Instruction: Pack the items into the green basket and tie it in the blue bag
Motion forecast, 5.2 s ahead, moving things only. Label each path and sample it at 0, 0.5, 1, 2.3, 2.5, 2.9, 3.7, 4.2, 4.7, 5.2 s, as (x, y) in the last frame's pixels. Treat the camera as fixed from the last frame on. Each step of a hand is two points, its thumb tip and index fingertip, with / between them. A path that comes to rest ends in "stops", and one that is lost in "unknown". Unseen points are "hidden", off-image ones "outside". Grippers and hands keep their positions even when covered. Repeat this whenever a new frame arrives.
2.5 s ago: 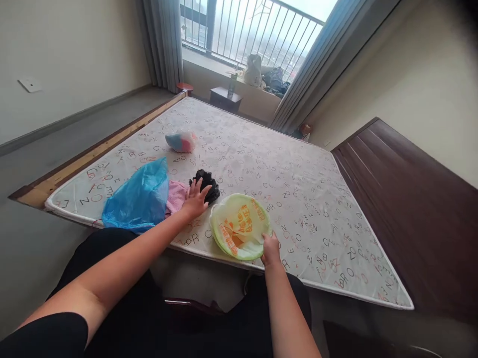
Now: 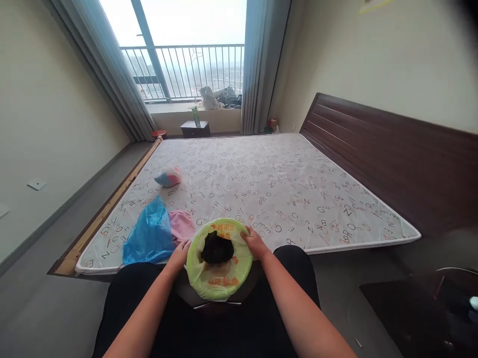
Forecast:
green plastic basket: (219, 261) (208, 254) (213, 253) (178, 242) stops
white plastic bag with orange print: (219, 266) (208, 240) (225, 251) (214, 227) (213, 229) (211, 234) (216, 235) (213, 236) (213, 234) (208, 240)
crumpled black plastic bag: (217, 250) (214, 248) hidden (215, 228) (213, 229) hidden hidden hidden hidden hidden
left hand: (194, 240)/(192, 241) (224, 258)/(225, 263) (213, 246)/(220, 235) (173, 219)/(171, 212) (159, 217)/(159, 207) (223, 246)/(225, 259) (232, 257)/(234, 257) (228, 256)/(234, 255) (225, 253)/(233, 230) (238, 261)/(243, 262)
right hand: (239, 233)/(237, 230) (239, 235)/(238, 229) (238, 232)/(238, 227) (274, 223)/(278, 214) (268, 224)/(275, 214) (220, 253)/(211, 237) (232, 251)/(228, 247) (237, 234)/(238, 238) (221, 253)/(225, 264) (223, 237)/(218, 240)

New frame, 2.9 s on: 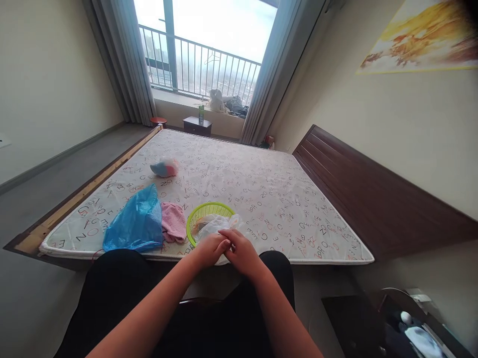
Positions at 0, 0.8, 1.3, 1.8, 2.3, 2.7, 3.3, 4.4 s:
left hand: (230, 241)/(227, 254) (235, 252)/(234, 254) (229, 252)/(234, 252) (224, 249)/(235, 228) (235, 258)/(240, 260) (230, 242)/(233, 247) (232, 241)/(233, 245) (225, 235)/(223, 240)
right hand: (224, 247)/(218, 231) (232, 248)/(228, 244) (240, 232)/(239, 237) (224, 248)/(227, 259) (231, 233)/(225, 234) (227, 249)/(224, 243) (231, 238)/(228, 233) (219, 252)/(218, 251)

